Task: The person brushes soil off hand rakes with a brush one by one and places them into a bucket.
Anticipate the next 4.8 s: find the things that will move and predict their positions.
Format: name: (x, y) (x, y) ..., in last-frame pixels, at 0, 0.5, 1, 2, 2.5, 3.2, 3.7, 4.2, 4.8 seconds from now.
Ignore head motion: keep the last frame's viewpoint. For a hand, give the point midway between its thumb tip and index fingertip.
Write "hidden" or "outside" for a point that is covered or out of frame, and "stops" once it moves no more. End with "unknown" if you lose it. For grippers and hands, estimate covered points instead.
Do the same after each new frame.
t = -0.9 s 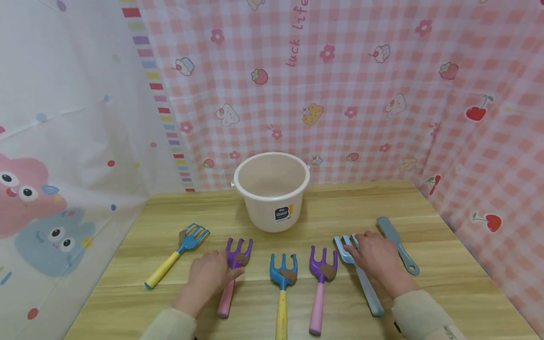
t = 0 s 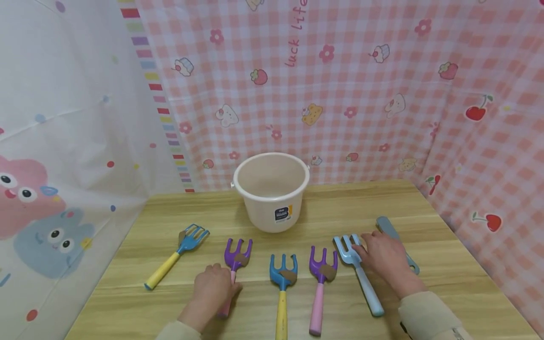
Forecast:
gray-blue brush: (397, 240) (397, 240) (397, 240) (396, 242) (397, 245) (400, 242) (380, 231) (334, 237) (267, 264)
left hand: (234, 279) (231, 279) (226, 277) (226, 271) stops
right hand: (353, 240) (354, 242) (359, 241) (389, 248) (394, 253) (399, 250) (378, 239) (332, 237) (268, 261)

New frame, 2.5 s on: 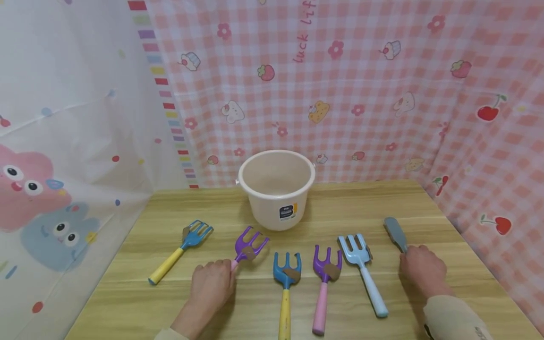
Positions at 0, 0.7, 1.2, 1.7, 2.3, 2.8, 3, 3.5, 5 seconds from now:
purple hand rake with pink handle: (235, 263) (237, 265) (238, 264) (235, 264) (236, 267) (234, 271) stops
gray-blue brush: (404, 246) (407, 244) (388, 232) (342, 237) (273, 264) (270, 265) (272, 261) (266, 263) (276, 260)
left hand: (231, 268) (234, 268) (235, 267) (232, 268) (231, 270) (231, 275) (231, 275) (228, 273) (228, 278)
right hand: (400, 254) (404, 251) (384, 240) (338, 237) (272, 259) (268, 260) (271, 256) (268, 258) (276, 256)

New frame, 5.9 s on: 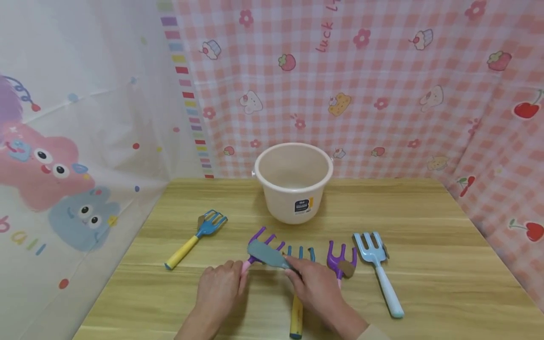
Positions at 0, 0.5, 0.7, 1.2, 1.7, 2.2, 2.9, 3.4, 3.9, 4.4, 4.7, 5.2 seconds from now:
gray-blue brush: (286, 263) (300, 251) (287, 262) (290, 258) (286, 261) (293, 258) (298, 254) (284, 265) (289, 261) (293, 257) (296, 254) (288, 263)
right hand: (283, 259) (294, 248) (286, 255) (289, 254) (285, 256) (290, 254) (294, 250) (283, 259) (286, 257) (292, 253) (293, 251) (286, 259)

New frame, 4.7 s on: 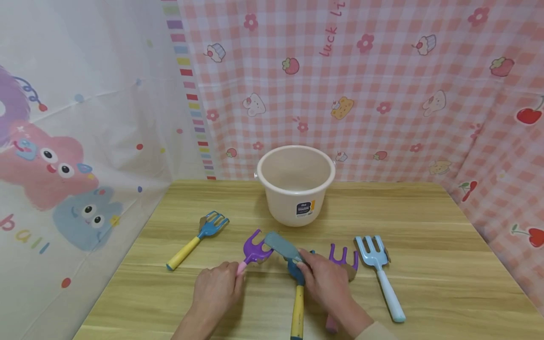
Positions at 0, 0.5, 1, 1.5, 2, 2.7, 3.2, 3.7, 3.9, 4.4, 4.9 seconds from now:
gray-blue brush: (298, 256) (290, 265) (296, 262) (287, 271) (293, 265) (295, 262) (292, 266) (294, 264) (295, 264) (297, 262) (299, 262)
right hand: (294, 254) (287, 262) (294, 258) (287, 264) (292, 261) (293, 260) (291, 262) (293, 261) (293, 261) (295, 259) (298, 258)

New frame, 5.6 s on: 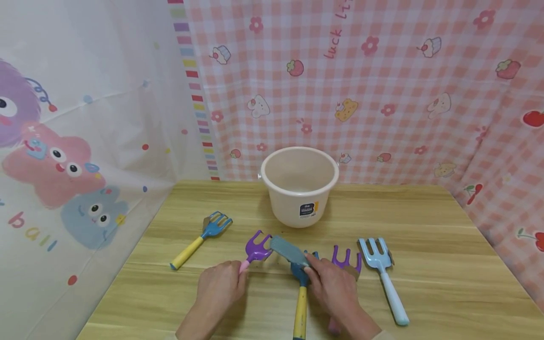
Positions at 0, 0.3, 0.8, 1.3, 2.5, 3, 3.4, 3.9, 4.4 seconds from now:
gray-blue brush: (304, 261) (300, 263) (307, 261) (300, 265) (295, 270) (308, 261) (299, 268) (301, 266) (305, 262)

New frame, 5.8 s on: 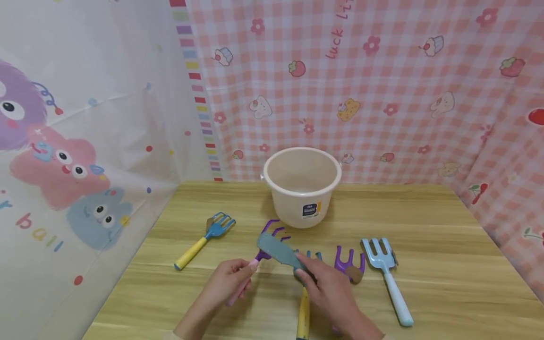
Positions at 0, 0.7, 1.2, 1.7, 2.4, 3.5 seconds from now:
purple hand rake with pink handle: (254, 263) (256, 266) (259, 271) (260, 272) (259, 275) (255, 275)
left hand: (257, 264) (259, 266) (258, 271) (258, 273) stops

